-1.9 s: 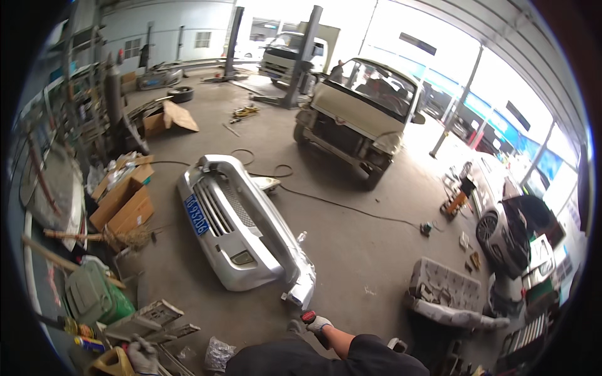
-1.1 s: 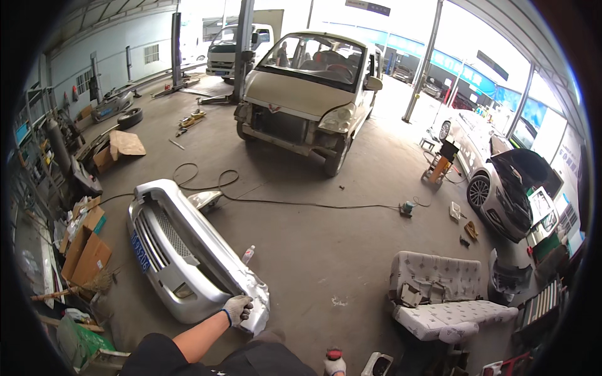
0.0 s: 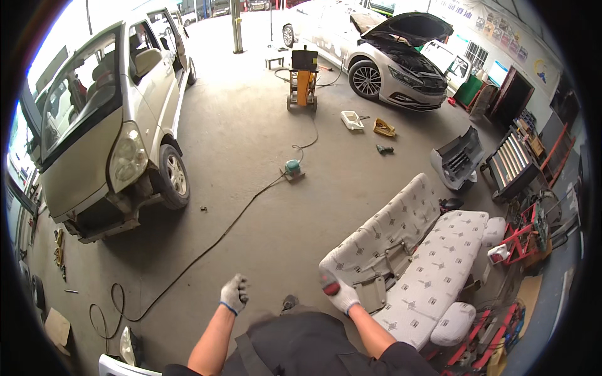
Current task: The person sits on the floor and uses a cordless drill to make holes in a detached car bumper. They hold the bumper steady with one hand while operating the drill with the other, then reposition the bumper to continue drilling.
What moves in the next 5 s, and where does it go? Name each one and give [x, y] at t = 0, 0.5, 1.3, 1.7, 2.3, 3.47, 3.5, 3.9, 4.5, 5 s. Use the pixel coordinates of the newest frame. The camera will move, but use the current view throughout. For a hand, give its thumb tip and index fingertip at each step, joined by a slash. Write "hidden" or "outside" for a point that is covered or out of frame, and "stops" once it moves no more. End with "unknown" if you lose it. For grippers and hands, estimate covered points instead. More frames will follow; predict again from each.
red and black cordless drill: [329, 284] [313, 169] [384, 97] [403, 96] [428, 98] [460, 117] [459, 119] [448, 132] [438, 149] [453, 155]
left hand: [237, 274]/[241, 280] [295, 147]/[298, 150] [367, 95]/[369, 98] [395, 92]/[396, 94] [426, 90]/[426, 91] [466, 124]/[464, 124] [465, 125]/[464, 125] [442, 134]/[443, 136] [429, 135]/[429, 137] [435, 136]/[438, 140]
right hand: [326, 289]/[333, 282] [317, 178]/[321, 161] [389, 98]/[384, 98] [404, 100]/[406, 95] [426, 100]/[431, 99] [457, 115]/[462, 120] [457, 116]/[462, 122] [448, 129]/[449, 135] [440, 149]/[434, 148] [450, 154]/[448, 155]

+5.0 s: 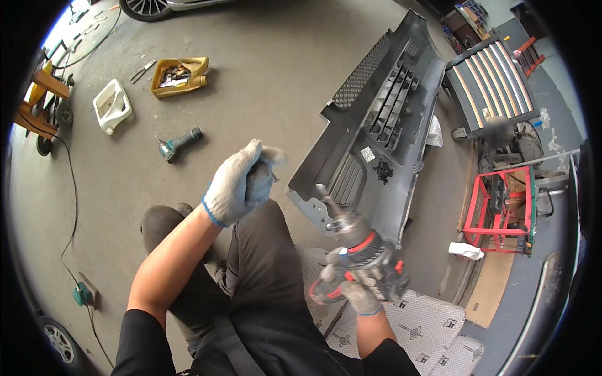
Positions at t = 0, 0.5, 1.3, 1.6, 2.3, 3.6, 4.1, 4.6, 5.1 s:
red and black cordless drill: [367, 260] [383, 285] [344, 300] [347, 294] [357, 287] [388, 215] [384, 214] [382, 210] [376, 207]
left hand: [255, 143]/[276, 166] [215, 167]/[221, 172] [277, 235]/[281, 229] [283, 240]/[292, 236] [298, 243]/[304, 236] [309, 209]/[327, 203] [308, 209]/[325, 206] [306, 208]/[324, 203] [317, 189]/[309, 201]
right hand: [348, 279]/[340, 248] [365, 299]/[364, 274] [326, 311]/[324, 289] [324, 317]/[328, 290] [333, 310]/[335, 285] [385, 252]/[388, 238] [384, 251]/[388, 237] [386, 254]/[380, 225] [385, 244]/[385, 223]

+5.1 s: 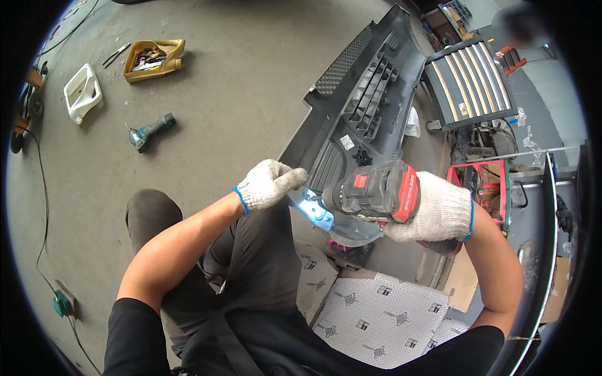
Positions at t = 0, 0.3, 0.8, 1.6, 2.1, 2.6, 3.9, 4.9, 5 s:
red and black cordless drill: [376, 193] [380, 198] [379, 205] [374, 192] [371, 188] [371, 187] [375, 188] [387, 182] [391, 180]
left hand: [305, 175]/[294, 187] [311, 185]/[301, 194] [311, 185]/[302, 193] [311, 184]/[301, 193] [312, 186]/[303, 192] [313, 186]/[302, 192] [312, 187]/[301, 192] [310, 189]/[303, 196] [310, 190]/[304, 196]
right hand: [388, 231]/[385, 210] [388, 235]/[386, 215] [385, 241]/[383, 216] [385, 227]/[381, 202] [388, 227]/[378, 198] [387, 223]/[380, 198] [393, 226]/[383, 197] [401, 222]/[385, 203] [402, 217]/[388, 201]

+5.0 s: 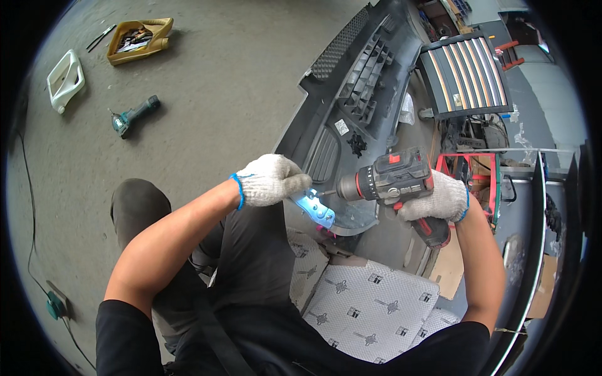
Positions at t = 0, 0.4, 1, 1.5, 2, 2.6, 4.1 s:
red and black cordless drill: [392, 180] [398, 196] [408, 231] [381, 273] [347, 266] [328, 256] [335, 258]
dark gray plastic car bumper: [354, 105] [349, 104] [360, 107] [371, 116] stops
left hand: [306, 184]/[298, 189] [311, 183]/[303, 190] [320, 198]/[324, 187] [251, 111]/[256, 108] [257, 165]/[267, 146] [255, 182]/[264, 178] [283, 218]/[273, 205]
right hand: [403, 219]/[388, 201] [403, 230]/[386, 205] [400, 259]/[393, 229] [364, 297]/[367, 263] [321, 290]/[328, 264] [301, 284]/[306, 251] [318, 283]/[311, 249]

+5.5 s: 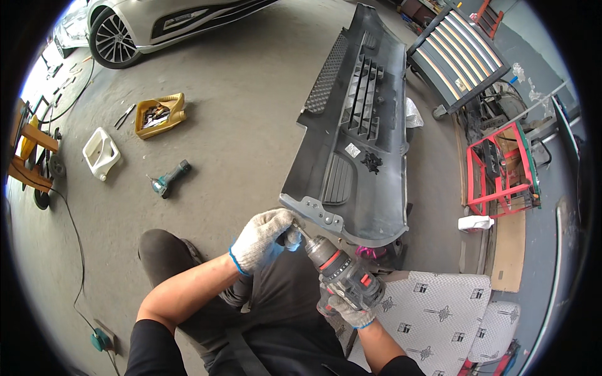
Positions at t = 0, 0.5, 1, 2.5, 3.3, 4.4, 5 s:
red and black cordless drill: [346, 275] [388, 273] [396, 255] [393, 221] [406, 210] [399, 218] [397, 219]
dark gray plastic car bumper: [357, 128] [357, 128] [357, 128] [333, 128] stops
left hand: [287, 214]/[301, 222] [341, 235]/[350, 231] [345, 233]/[353, 230] [322, 197]/[315, 206] [321, 193]/[315, 200] [323, 193]/[319, 197] [325, 193]/[321, 196]
right hand: [331, 292]/[329, 276] [366, 299]/[377, 281] [382, 283]/[387, 265] [405, 250]/[399, 228] [418, 242]/[406, 223] [412, 252]/[397, 231] [409, 246]/[398, 229]

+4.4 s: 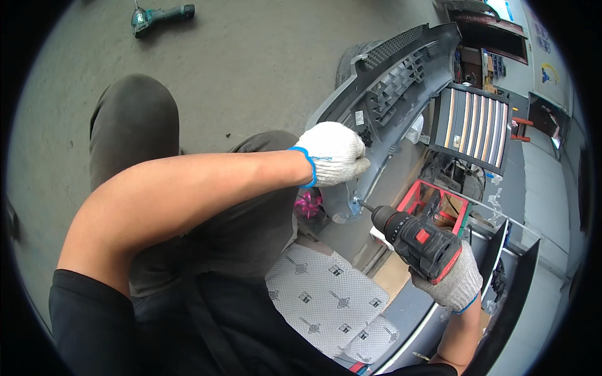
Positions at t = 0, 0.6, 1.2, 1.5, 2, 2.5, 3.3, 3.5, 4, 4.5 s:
red and black cordless drill: [420, 243] [420, 244] [421, 248] [416, 238] [416, 242] [428, 232] [431, 221] [448, 221] [445, 206] [444, 206]
dark gray plastic car bumper: [383, 102] [385, 104] [389, 106] [379, 99] [384, 102] [384, 101] [382, 115] [384, 116] [380, 132] [386, 134]
left hand: [365, 167]/[350, 162] [367, 169]/[353, 162] [368, 168]/[354, 165] [361, 161]/[347, 159] [363, 164]/[349, 162] [363, 166]/[347, 162] [354, 192]/[359, 188] [365, 197]/[373, 192] [360, 197]/[366, 192] [360, 197]/[368, 190]
right hand: [413, 274]/[414, 253] [416, 270]/[418, 253] [415, 276]/[421, 253] [413, 268]/[417, 243] [414, 270]/[420, 247] [418, 266]/[415, 241] [428, 257]/[425, 226] [443, 260]/[441, 230] [442, 246]/[443, 212] [438, 245]/[436, 219]

